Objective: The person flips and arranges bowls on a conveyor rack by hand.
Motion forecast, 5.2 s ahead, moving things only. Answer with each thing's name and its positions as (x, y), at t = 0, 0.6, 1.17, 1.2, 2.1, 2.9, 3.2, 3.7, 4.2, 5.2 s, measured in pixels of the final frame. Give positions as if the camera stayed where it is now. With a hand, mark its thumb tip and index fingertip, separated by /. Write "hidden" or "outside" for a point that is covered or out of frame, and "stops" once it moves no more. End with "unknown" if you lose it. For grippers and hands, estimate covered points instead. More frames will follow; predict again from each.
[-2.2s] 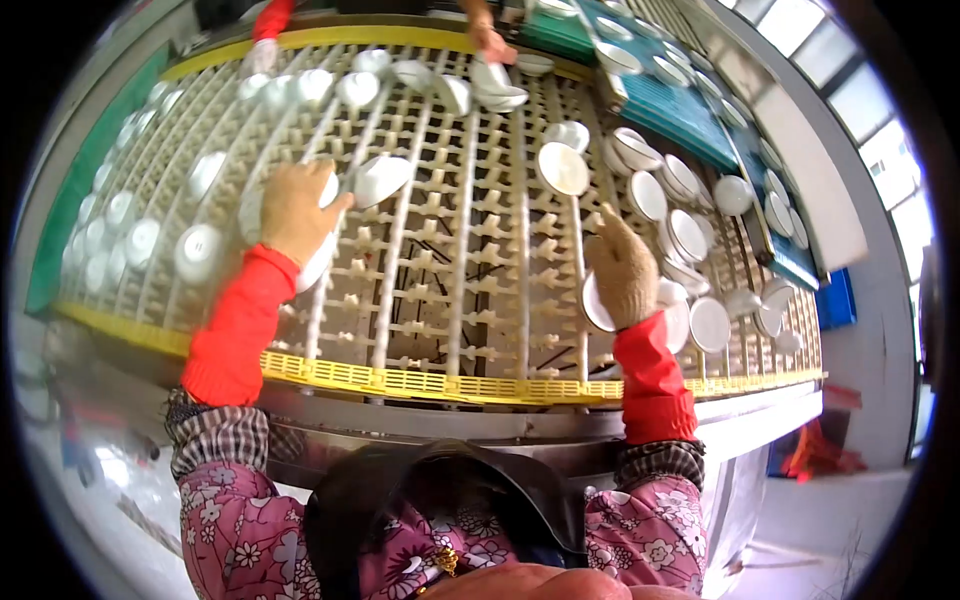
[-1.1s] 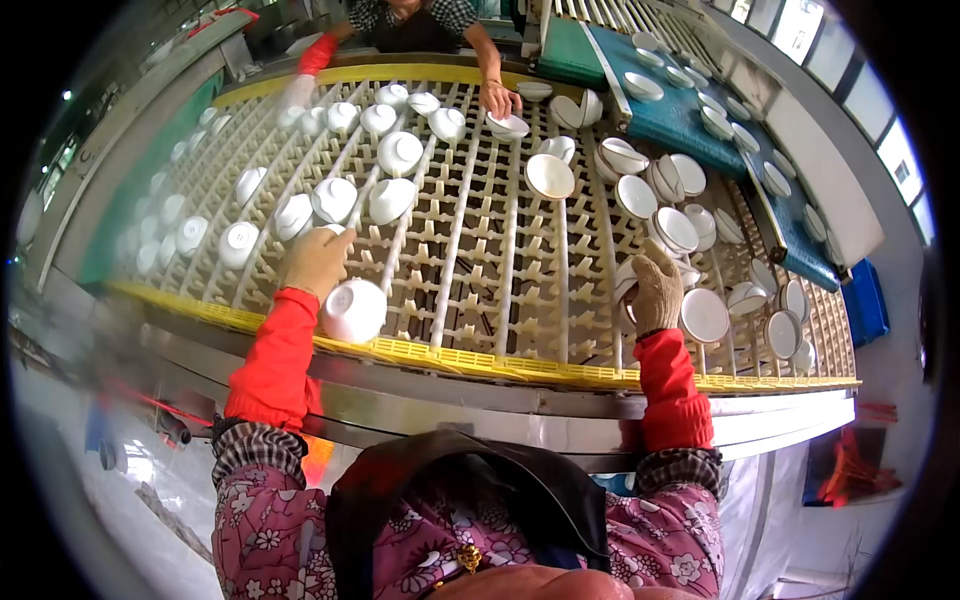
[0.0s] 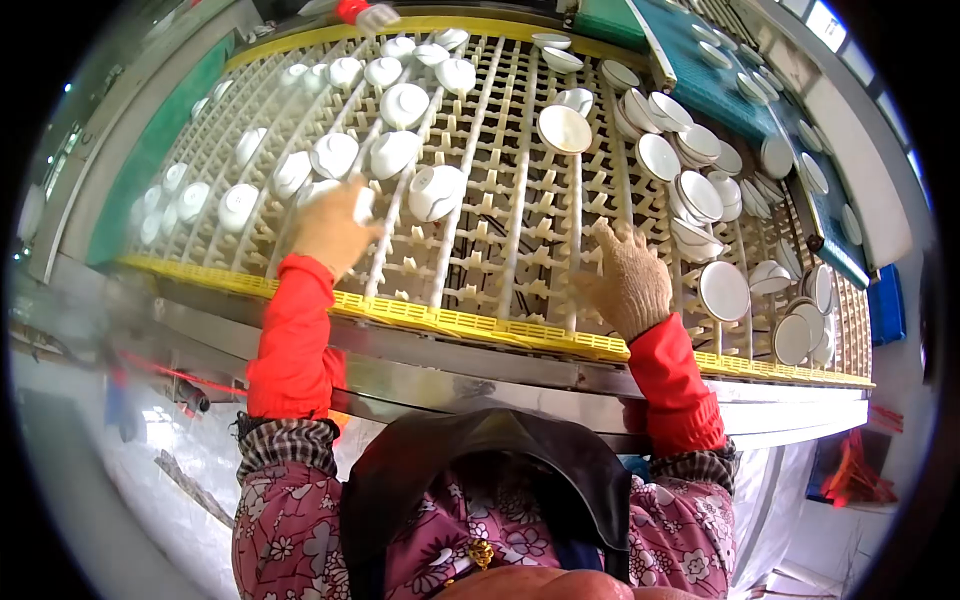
white bowl: (725, 291) (725, 291) (707, 288) (708, 286) (498, 241) stops
white bowl: (564, 129) (564, 129) (560, 126) (554, 124) (536, 147) (531, 108) (515, 110) stops
white bowl: (694, 242) (694, 242) (694, 242) (694, 242) (694, 242) (676, 238) (593, 178) (569, 197) stops
white bowl: (657, 156) (657, 156) (657, 156) (657, 156) (657, 156) (657, 156) (657, 156) (662, 156) (607, 158) (610, 168)
white bowl: (770, 277) (770, 277) (770, 277) (770, 277) (770, 277) (770, 277) (770, 277) (766, 281) (762, 283) (716, 258)
left hand: (378, 221)/(363, 183) (433, 209)/(400, 171) (564, 164)/(557, 144) (560, 161)/(553, 142) (420, 158)/(405, 132) (552, 135)/(533, 115) (524, 154)/(503, 145) (661, 194)/(669, 169) (621, 141)/(614, 129) (648, 237)/(638, 205)
right hand: (585, 273)/(601, 229) (646, 236)/(666, 201) (695, 310)/(721, 266) (695, 309)/(719, 270) (614, 168)/(613, 150) (679, 246)/(677, 238) (638, 187)/(622, 181) (748, 261)/(767, 236) (766, 282)/(777, 267) (731, 245)/(723, 245)

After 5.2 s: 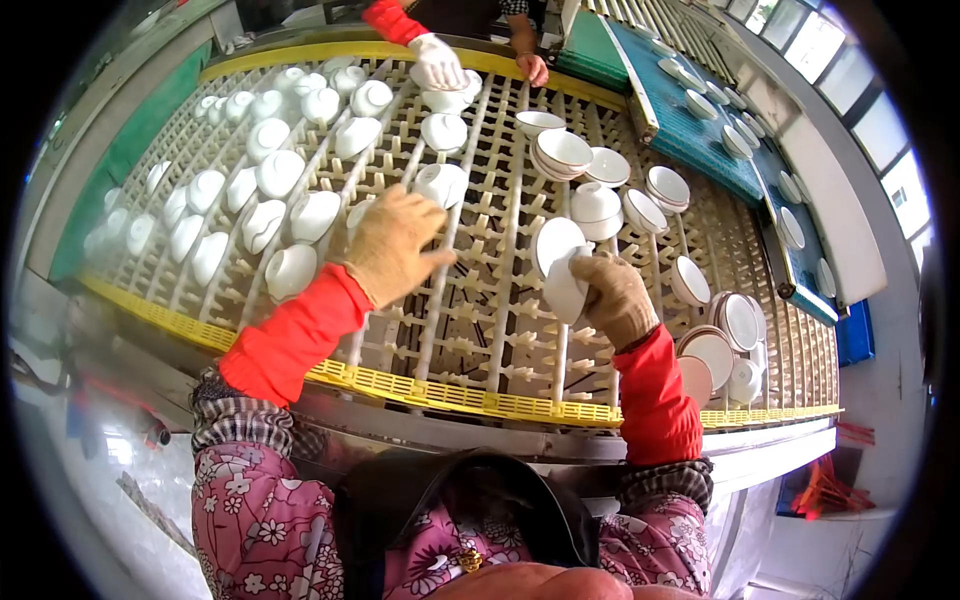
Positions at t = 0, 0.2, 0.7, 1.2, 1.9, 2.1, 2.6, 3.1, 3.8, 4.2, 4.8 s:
white bowl: (567, 282) (549, 212) (492, 210) stops
white bowl: (557, 244) (559, 240) (564, 229) (473, 290) (400, 294) stops
white bowl: (690, 280) (690, 280) (690, 274) (640, 304) (484, 292) stops
white bowl: (691, 381) (691, 381) (691, 381) (691, 381) (691, 381) (703, 395) (633, 367) (331, 309) stops
white bowl: hidden hidden hidden hidden (728, 310) (726, 310) (729, 348) (660, 309) (548, 260) stops
white bowl: hidden hidden hidden hidden hidden hidden (612, 296) (612, 296) (612, 296) (636, 302) (505, 336)
white bowl: hidden hidden hidden hidden hidden hidden hidden hidden hidden (718, 310) (623, 280)
left hand: (446, 260)/(433, 224) (506, 320)/(495, 283) (563, 285)/(574, 247) (486, 236)/(490, 245) (595, 372)/(611, 325) (656, 410)/(673, 391) (632, 372)/(603, 359) (320, 279)/(301, 264) (590, 337)/(567, 283) (640, 334)/(629, 321) (616, 365)/(626, 324)
right hand: (570, 263)/(563, 264) (574, 212)/(559, 200) (664, 275)/(680, 268) (643, 305)/(643, 285) (710, 313)/(725, 307) (705, 311)/(721, 305) (694, 367)/(702, 368) (688, 294)/(689, 262) (693, 310)/(710, 278) (705, 315)/(721, 288) (695, 272)/(686, 256)

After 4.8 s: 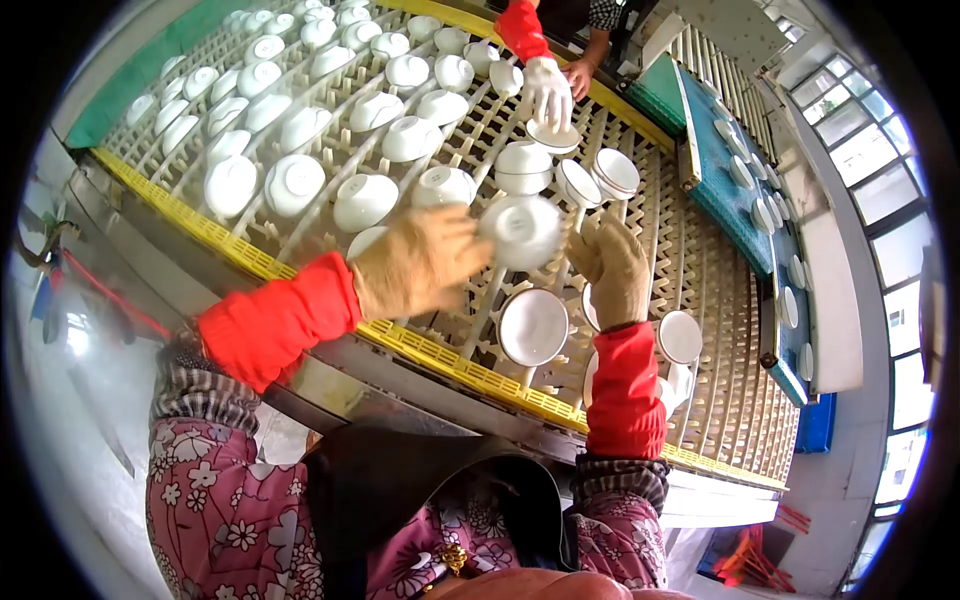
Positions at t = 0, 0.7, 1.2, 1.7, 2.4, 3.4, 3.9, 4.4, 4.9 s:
white bowl: (533, 325) (496, 312) (470, 300) stops
white bowl: (521, 231) (580, 269) stops
white bowl: (594, 304) (629, 298) (613, 276) stops
white bowl: (679, 336) (679, 336) (672, 326) (687, 333) (689, 332) (690, 305) (675, 379) (676, 379) (687, 379)
white bowl: (523, 167) (523, 167) (523, 167) (528, 168) (543, 175) (496, 142) (556, 183) (556, 183) hidden
white bowl: hidden (603, 378) (603, 378) (603, 378) (603, 378) (603, 378) (603, 378) (616, 395) (632, 405)
left hand: (463, 300)/(479, 252) (509, 282)/(528, 282) (522, 234)/(504, 212) (540, 159)/(543, 132) (552, 203)/(548, 155) (520, 164)/(507, 125) (566, 235)/(560, 210) (623, 427)/(645, 384) (636, 428)/(644, 383)
right hand: (600, 235)/(596, 220) (632, 296)/(636, 274) (653, 319)/(680, 300) (663, 344)/(674, 341) (665, 340)/(674, 349) (690, 311)/(699, 296) (686, 357)/(694, 342) (683, 385)/(692, 368) (659, 401)/(671, 377)

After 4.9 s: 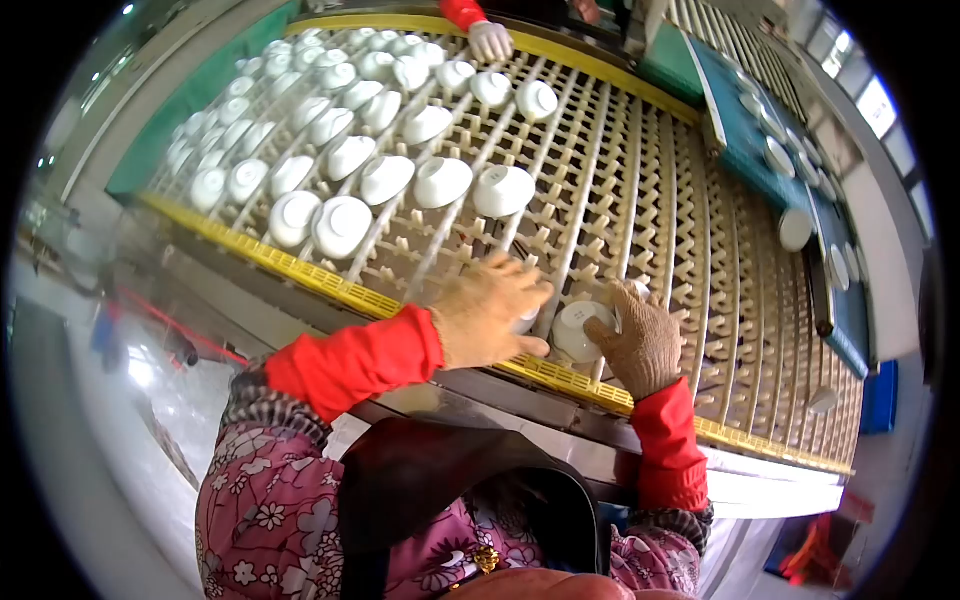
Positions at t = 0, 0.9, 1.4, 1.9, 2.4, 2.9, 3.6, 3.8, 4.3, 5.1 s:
white bowl: (633, 295) (603, 328) (639, 326) (500, 280) stops
white bowl: (522, 315) (508, 300) stops
white bowl: hidden hidden (815, 387) (815, 387) (815, 387) (815, 387) (815, 387) (815, 387) (818, 391) (669, 198)
left hand: (543, 352)/(545, 292) (602, 330)/(603, 289) (495, 246)/(480, 237) (603, 318)/(620, 263) (585, 331)/(589, 300) (587, 326)/(577, 309) (591, 293)/(578, 286) (595, 293)/(582, 287) (579, 287)/(574, 276) (657, 335)/(666, 295)
right hand: (592, 325)/(605, 292) (627, 311)/(615, 289) (672, 319)/(669, 300) (706, 318)/(728, 296) (716, 330)/(724, 325) (740, 339)/(738, 336) (735, 347)/(727, 341) (755, 347)/(761, 333) (798, 391)/(803, 395) (698, 224)/(685, 231)

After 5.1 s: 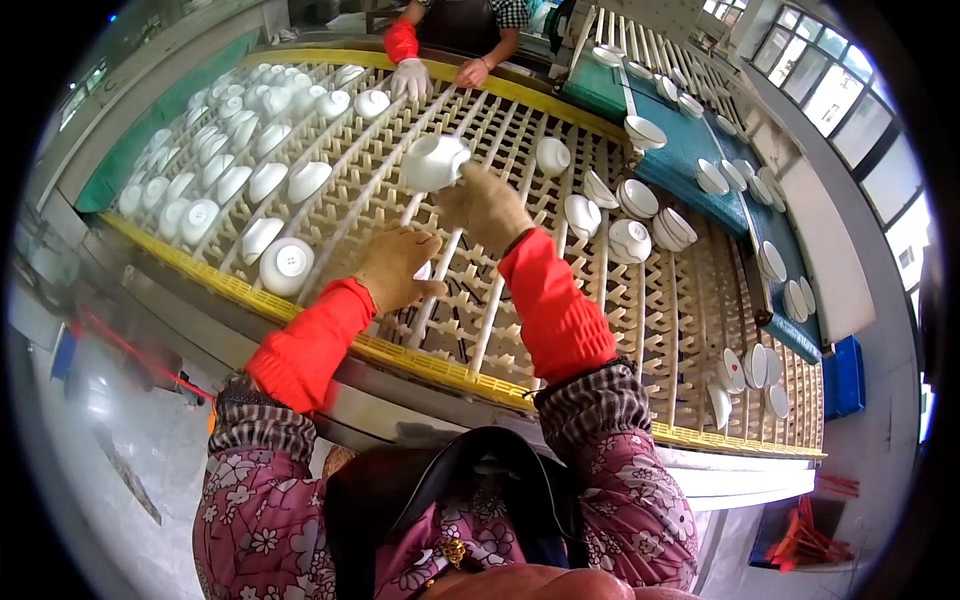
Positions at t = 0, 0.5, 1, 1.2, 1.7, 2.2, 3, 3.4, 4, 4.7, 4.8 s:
white bowl: (434, 162) (398, 181) stops
white bowl: (674, 229) (674, 229) (672, 225) (664, 230) (496, 184) (424, 201) stops
white bowl: hidden hidden hidden hidden (668, 217) (662, 220) (625, 238) (469, 214) stops
white bowl: hidden (641, 174) (641, 174) (641, 174) (641, 174) (641, 174) (641, 174) (641, 174) (624, 183) (591, 179) (561, 188)
white bowl with red spot: (732, 369) (732, 369) (732, 369) (732, 369) (732, 369) (732, 369) (732, 369) (732, 369) (715, 348) stops
left hand: (434, 286)/(435, 246) (442, 284)/(435, 241) (436, 272)/(433, 231) (452, 270)/(443, 232) (448, 269)/(444, 241) (446, 264)/(440, 235) (435, 231)/(430, 224) (455, 240)/(439, 225) (618, 245)/(627, 222) (586, 167)/(595, 155) (560, 193)/(566, 171)
right hand: (457, 175)/(446, 184) (630, 224)/(652, 213) (647, 231)/(662, 237) (641, 241)/(642, 248) (519, 187)/(507, 182) (645, 233)/(663, 222) (619, 242)/(618, 223) (584, 239)/(582, 233) (703, 349)/(720, 342) (707, 350)/(717, 353) (707, 351)/(716, 351)

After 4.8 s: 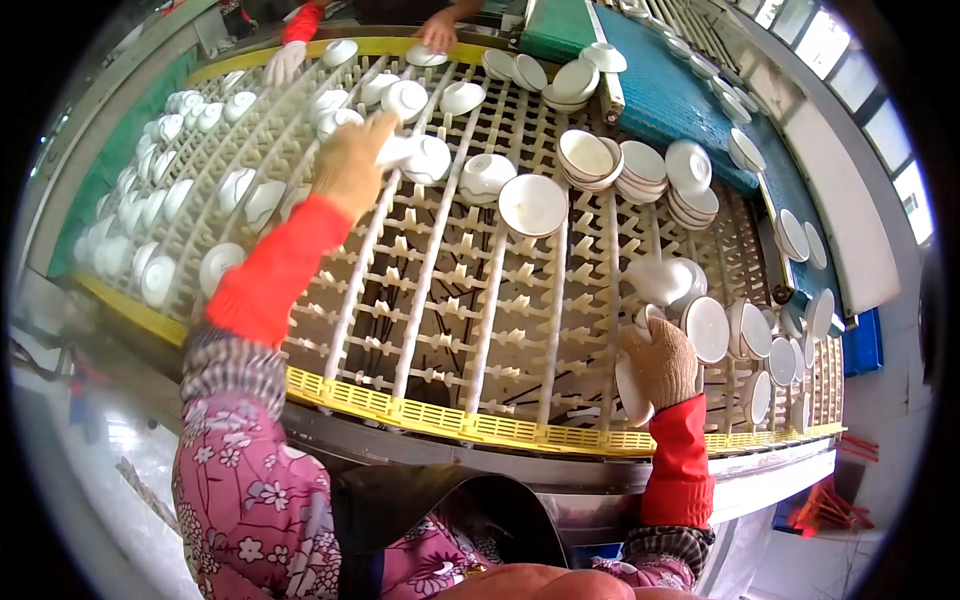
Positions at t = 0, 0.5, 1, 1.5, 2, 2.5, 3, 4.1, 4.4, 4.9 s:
white bowl: (393, 148) (357, 232) (300, 213) (300, 213) (300, 213) (300, 213) (300, 213) hidden hidden hidden
white bowl with red spot: (648, 321) (479, 210) (347, 228) (347, 228) (347, 228) (347, 228) (347, 228) (347, 228) hidden hidden
white bowl: (533, 206) (533, 206) (533, 206) (527, 210) (270, 294) (259, 285) (255, 280) (258, 298) stops
white bowl: (654, 279) (654, 279) (658, 277) (656, 280) (647, 285) (407, 272) (338, 277) (329, 296) (309, 323) (309, 323)
white bowl: (705, 328) (705, 328) (705, 328) (705, 328) (705, 328) (705, 328) (710, 332) (392, 297) (405, 295) (403, 312)
white bowl: hidden hidden hidden hidden hidden hidden hidden (702, 361) (697, 347) (704, 336)
left hand: (386, 158)/(393, 126) (363, 267)/(356, 214) (466, 265)/(454, 220) (549, 245)/(517, 242) (262, 257)/(266, 263) (263, 284)/(243, 275) (286, 276)/(250, 257) (356, 304)/(322, 266) (428, 273)/(391, 223) (456, 268)/(422, 215)
right hand: (625, 335)/(643, 332) (499, 217)/(498, 195) (630, 299)/(643, 289) (633, 300)/(642, 297) (628, 301)/(638, 303) (430, 317)/(424, 284) (642, 311)/(659, 275) (534, 333)/(530, 303) (662, 342)/(679, 316) (670, 336)/(679, 333)

